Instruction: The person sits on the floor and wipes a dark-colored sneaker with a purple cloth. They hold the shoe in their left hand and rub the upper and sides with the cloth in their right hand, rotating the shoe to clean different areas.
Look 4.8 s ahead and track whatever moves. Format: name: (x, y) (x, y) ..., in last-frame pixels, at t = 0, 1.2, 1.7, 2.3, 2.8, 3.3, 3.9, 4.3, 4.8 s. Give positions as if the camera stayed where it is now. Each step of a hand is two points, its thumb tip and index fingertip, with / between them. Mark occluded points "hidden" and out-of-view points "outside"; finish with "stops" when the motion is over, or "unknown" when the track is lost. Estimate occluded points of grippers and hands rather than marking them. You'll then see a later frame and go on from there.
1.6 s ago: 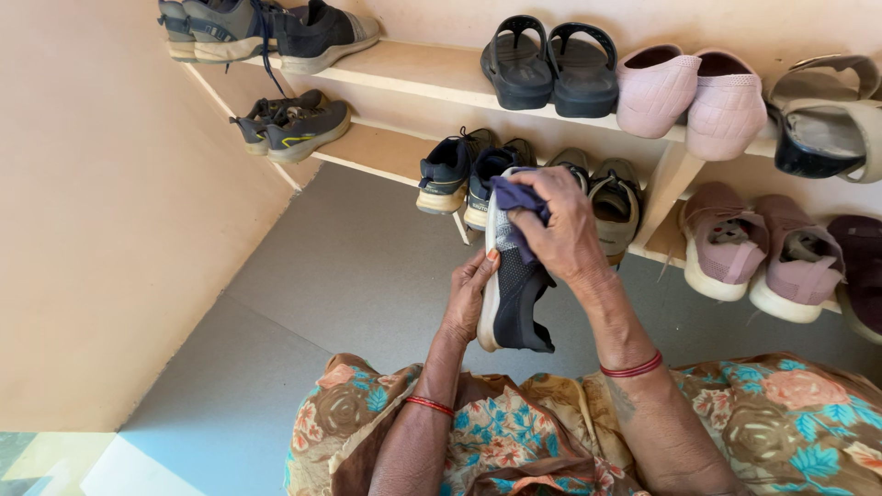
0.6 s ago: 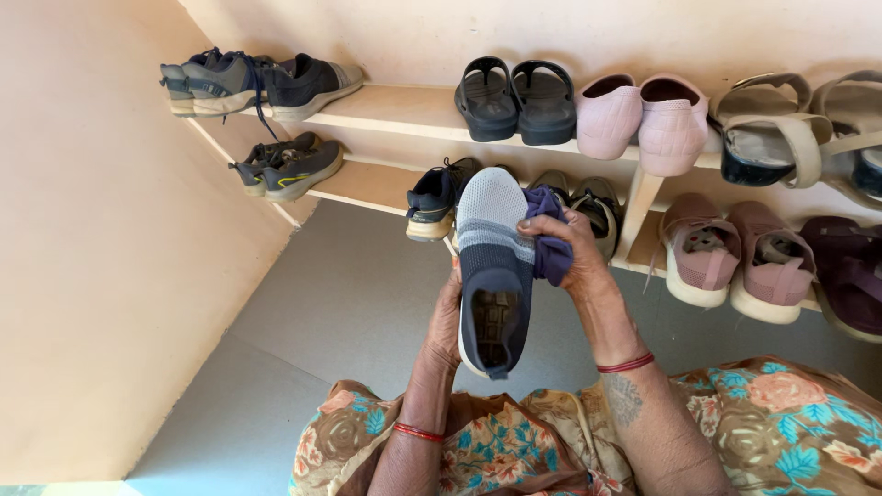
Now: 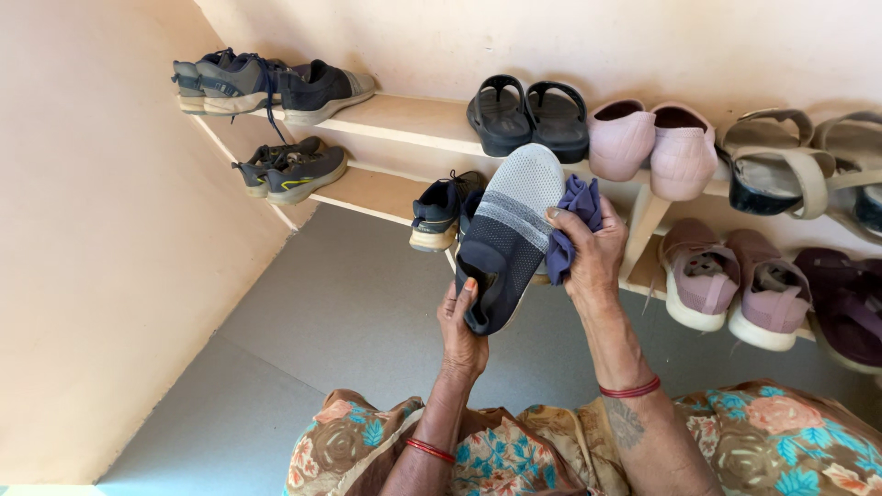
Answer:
navy and grey slip-on sneaker: (507, 237) (526, 225) (529, 221) (521, 224) (536, 233) (534, 232) (540, 234) (537, 265) (552, 272)
purple cloth: (573, 220) (525, 179) (530, 169) (510, 195) (566, 189) (594, 171) (547, 196) (537, 241) (606, 242)
left hand: (469, 284)/(476, 271) (492, 265)/(499, 257) (497, 263)/(507, 260) (493, 268)/(503, 262) (493, 276)/(506, 263) (490, 276)/(504, 263) (502, 276)/(516, 267) (497, 295)/(508, 287) (511, 297)/(517, 293)
right hand: (555, 212)/(566, 192) (540, 188)/(521, 173) (544, 177)/(523, 160) (516, 204)/(497, 188) (576, 203)/(559, 172) (591, 178)/(587, 154) (559, 213)/(537, 181) (552, 257)/(529, 234) (613, 242)/(601, 222)

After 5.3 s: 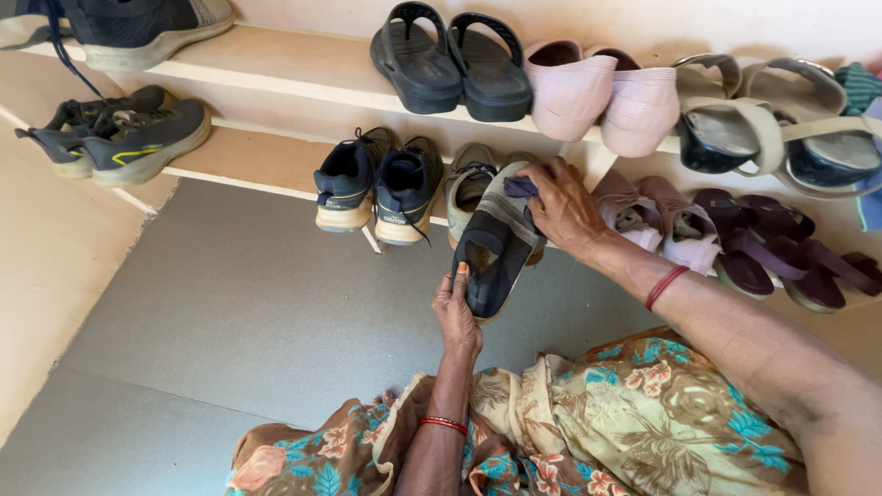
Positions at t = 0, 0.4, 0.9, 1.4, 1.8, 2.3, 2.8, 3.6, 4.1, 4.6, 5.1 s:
purple cloth: (521, 187) (519, 174) (507, 194) (501, 199) (507, 190) (497, 209) stops
right hand: (533, 202)/(517, 178) (532, 193)/(516, 166) (526, 202)/(507, 181) (524, 207)/(502, 187) (528, 206)/(507, 180) (521, 225)/(499, 198) (517, 223)/(495, 189) (521, 226)/(496, 189) (520, 224)/(495, 189) stops

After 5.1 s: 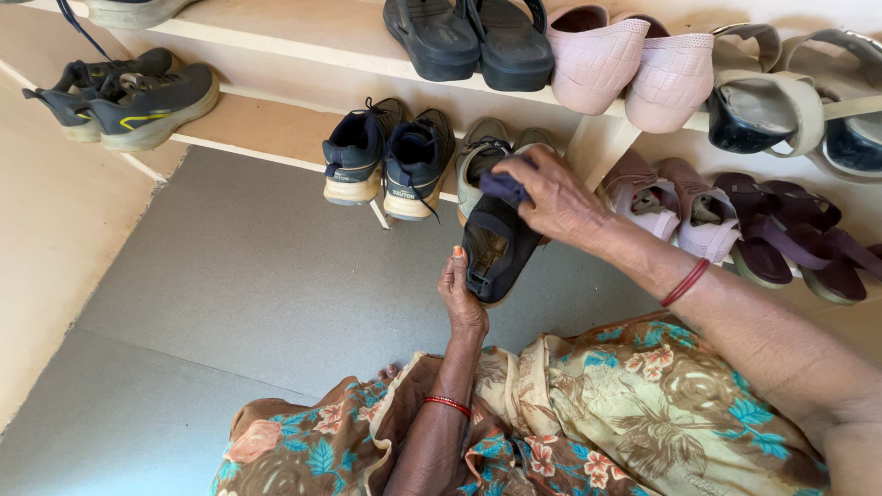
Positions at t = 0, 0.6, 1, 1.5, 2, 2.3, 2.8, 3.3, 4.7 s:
purple cloth: (503, 185) (520, 163) (521, 160) (520, 158) (518, 166) (509, 176) (518, 164) (514, 157) (513, 169)
right hand: (531, 207)/(499, 172) (543, 190)/(516, 149) (537, 190)/(519, 148) (540, 188)/(515, 148) (540, 188)/(518, 149) (533, 198)/(507, 166) (542, 186)/(515, 153) (532, 185)/(512, 149) (535, 191)/(511, 156)

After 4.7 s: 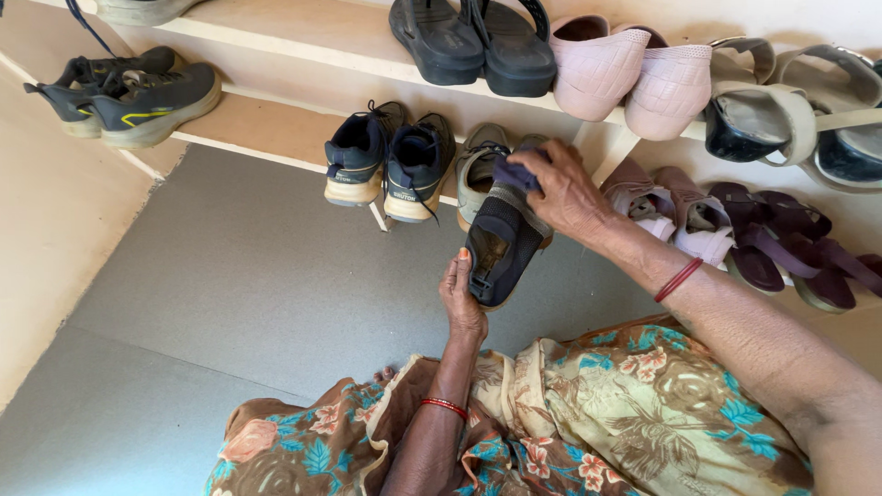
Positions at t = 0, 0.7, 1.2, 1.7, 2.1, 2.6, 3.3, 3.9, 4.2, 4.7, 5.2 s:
navy and grey slip-on sneaker: (507, 229) (504, 225) (491, 222) (489, 220) (490, 216) (493, 212) (492, 222) (508, 224) (519, 229) (527, 236) (525, 234)
purple cloth: (515, 174) (537, 161) (515, 192) (523, 193) (488, 261) (480, 262) (524, 170) (544, 149) (532, 154) (526, 173) (521, 180)
left hand: (463, 255)/(475, 252) (464, 262)/(484, 255) (464, 256)/(490, 251) (470, 263)/(487, 249) (465, 257)/(485, 249) (471, 264)/(490, 257) (472, 261)/(488, 255) (467, 263)/(483, 258) (487, 264)/(490, 256) (507, 271)/(492, 253) (503, 269)/(489, 252)
right hand: (537, 196)/(513, 161) (553, 182)/(538, 141) (534, 212)/(512, 175) (538, 221)/(521, 181) (517, 285)/(487, 255) (510, 280)/(481, 260) (539, 190)/(526, 152) (562, 168)/(551, 128) (550, 177)/(538, 132) (559, 177)/(528, 153) (554, 183)/(519, 172)

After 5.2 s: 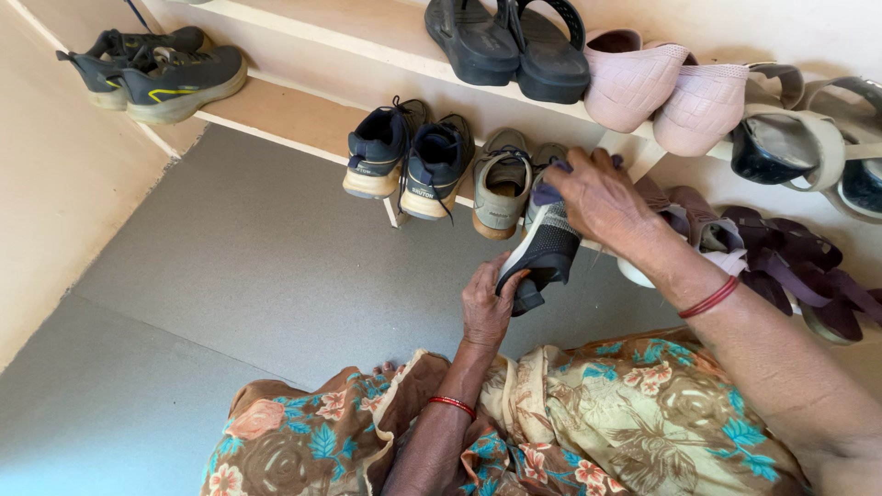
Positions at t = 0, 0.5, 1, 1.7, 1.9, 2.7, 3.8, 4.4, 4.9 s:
navy and grey slip-on sneaker: (546, 240) (545, 240) (542, 247) (546, 252) (543, 255) (545, 244) (545, 246) (544, 243) (510, 261)
purple cloth: (549, 186) (543, 188) (533, 202) (511, 248) (528, 224) (551, 189) (547, 195) (550, 187) (501, 186)
left hand: (521, 273)/(508, 254) (520, 272)/(507, 255) (521, 272)/(508, 256) (522, 271)/(507, 260) (524, 273)/(508, 254) (522, 272)/(507, 254) (524, 273)/(507, 257) (521, 273)/(506, 254) (493, 283)/(479, 268)
right hand: (581, 192)/(547, 178) (572, 203)/(545, 178) (551, 216)/(536, 192) (522, 250)/(515, 239) (533, 232)/(527, 221) (558, 204)/(554, 185) (554, 209)/(550, 192) (556, 202)/(553, 183) (511, 215)/(502, 198)

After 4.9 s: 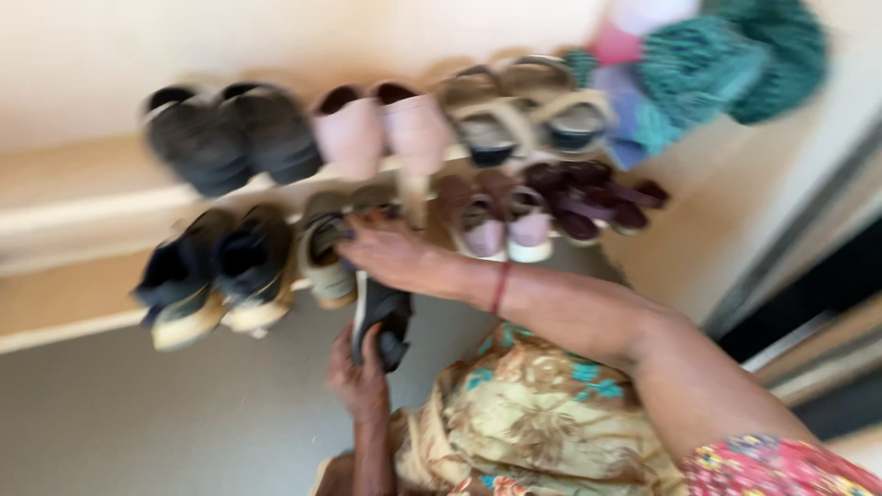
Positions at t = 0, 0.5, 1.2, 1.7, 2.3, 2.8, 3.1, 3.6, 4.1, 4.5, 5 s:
navy and grey slip-on sneaker: (380, 303) (395, 290) (411, 261) (402, 259) (394, 259) (395, 256) (393, 255) (389, 256) (377, 250) (370, 241) (369, 239)
purple cloth: (346, 236) (366, 216) (397, 194) (395, 195) (386, 229) (395, 201) (398, 203) (408, 228) (398, 230) (364, 290) (359, 278)
left hand: (371, 331)/(353, 321) (379, 309)/(361, 303) (383, 297)/(382, 291) (371, 294)/(381, 297) (363, 291)/(373, 291) (355, 302)/(370, 277) (411, 306)/(351, 273) (370, 289)/(376, 285) (354, 290)/(366, 278) (355, 292)/(366, 280) (355, 289)/(371, 274)
right hand: (366, 259)/(352, 246) (371, 244)/(372, 227) (413, 208)/(396, 186) (405, 212)/(393, 190) (401, 238)/(389, 222) (413, 215)/(397, 195) (412, 217)/(396, 197) (419, 233)/(407, 213) (398, 232)/(390, 214) (375, 295)/(361, 279) (374, 297)/(359, 278)

